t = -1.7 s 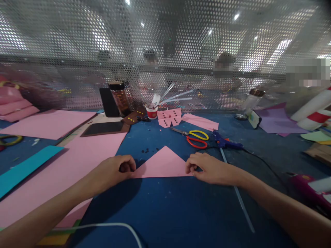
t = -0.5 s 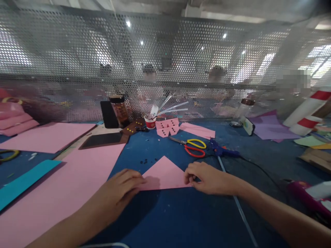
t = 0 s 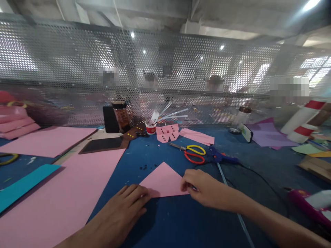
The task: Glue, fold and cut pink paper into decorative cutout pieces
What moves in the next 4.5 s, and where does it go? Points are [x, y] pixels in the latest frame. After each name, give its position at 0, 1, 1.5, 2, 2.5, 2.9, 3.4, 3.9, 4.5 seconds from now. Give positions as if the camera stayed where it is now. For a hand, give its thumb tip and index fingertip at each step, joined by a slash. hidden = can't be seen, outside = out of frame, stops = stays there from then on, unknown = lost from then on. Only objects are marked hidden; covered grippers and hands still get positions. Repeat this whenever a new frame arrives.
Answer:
left hand: [144, 207]/[156, 198] [147, 211]/[162, 197] [143, 208]/[159, 197] [150, 195]/[149, 200] [149, 192]/[147, 193] [143, 191]/[146, 193] [139, 189]/[140, 190] [135, 191]/[136, 193] [129, 195]/[131, 197]
right hand: [192, 189]/[183, 192] [172, 212]/[163, 196] [178, 209]/[173, 200] [174, 190]/[175, 192] [177, 191]/[175, 191] [183, 192]/[177, 190] [190, 190]/[180, 189] [197, 190]/[183, 191] [205, 188]/[184, 195]

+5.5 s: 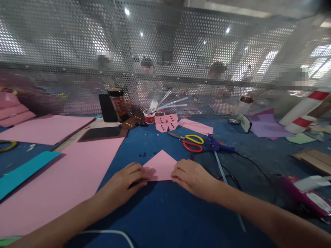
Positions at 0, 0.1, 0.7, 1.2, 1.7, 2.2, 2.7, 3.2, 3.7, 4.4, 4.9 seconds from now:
left hand: [147, 181]/[151, 180] [146, 180]/[150, 180] [146, 181]/[148, 183] [146, 179]/[151, 179] [148, 177]/[147, 178] [145, 176]/[142, 177] [140, 174]/[139, 175] [139, 174]/[141, 177] [135, 183]/[156, 179] [147, 189]/[159, 178] [147, 190]/[159, 179]
right hand: [175, 180]/[173, 179] [175, 179]/[174, 179] [174, 178]/[174, 180] [175, 177]/[175, 179] [175, 174]/[175, 174] [176, 174]/[176, 174] [176, 174]/[176, 174] [176, 174]/[176, 174] [176, 174]/[176, 174] [179, 175]/[176, 175] [181, 176]/[176, 175]

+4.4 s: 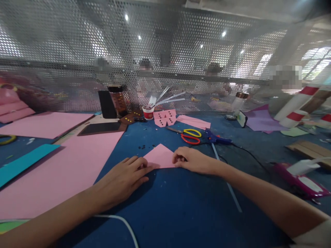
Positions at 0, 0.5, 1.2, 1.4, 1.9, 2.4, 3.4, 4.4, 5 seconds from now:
left hand: [146, 177]/[158, 167] [146, 177]/[158, 167] [146, 176]/[157, 167] [145, 176]/[158, 166] [147, 177]/[160, 168] [149, 177]/[160, 167] [149, 178]/[159, 168] [148, 179]/[158, 170] [151, 170]/[154, 170]
right hand: [177, 164]/[175, 164] [180, 165]/[174, 164] [187, 165]/[176, 164] [189, 164]/[177, 165] [182, 162]/[168, 165] [175, 166]/[164, 168] [177, 167]/[163, 170] [180, 167]/[170, 170] [170, 163]/[172, 164]

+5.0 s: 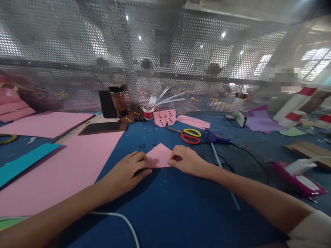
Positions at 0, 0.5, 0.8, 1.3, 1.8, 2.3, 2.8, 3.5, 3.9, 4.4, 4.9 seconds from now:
left hand: [151, 169]/[154, 169] [159, 164]/[154, 165] [155, 163]/[154, 164] [149, 165]/[149, 165] [139, 165]/[138, 165] [134, 167]/[133, 165] [128, 168]/[128, 166] [126, 169]/[126, 167] [126, 168]/[126, 166] [142, 167]/[143, 169] [141, 168]/[141, 172]
right hand: [170, 163]/[172, 163] [171, 164]/[171, 163] [177, 163]/[173, 162] [184, 162]/[176, 162] [191, 162]/[177, 162] [191, 162]/[176, 162] [193, 163]/[177, 165] [196, 159]/[178, 163] [175, 169]/[172, 164] [174, 166]/[173, 167] [174, 168]/[175, 169]

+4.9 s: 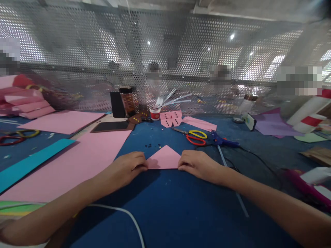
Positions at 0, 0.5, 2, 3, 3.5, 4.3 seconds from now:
left hand: [147, 166]/[147, 169] [148, 163]/[147, 166] [152, 174]/[161, 167] [154, 177]/[163, 168] [154, 176]/[164, 167] [154, 175]/[165, 167]
right hand: [180, 168]/[180, 169] [181, 165]/[181, 165] [181, 164]/[180, 164] [179, 167]/[165, 167] [183, 168]/[170, 170] [182, 165]/[174, 167]

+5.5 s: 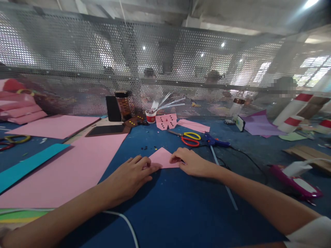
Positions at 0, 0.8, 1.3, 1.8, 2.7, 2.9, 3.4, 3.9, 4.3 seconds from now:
left hand: [149, 175]/[161, 167] [150, 175]/[161, 167] [150, 175]/[162, 166] [149, 175]/[162, 167] [150, 175]/[161, 167] [150, 174]/[161, 167] [151, 175]/[162, 166] [156, 163]/[152, 167] [156, 165]/[154, 165]
right hand: [183, 163]/[172, 163] [179, 164]/[172, 162] [187, 163]/[173, 163] [190, 163]/[174, 165] [192, 164]/[175, 165] [196, 164]/[175, 165] [179, 158]/[174, 159] [174, 165]/[172, 165] [174, 165]/[172, 164]

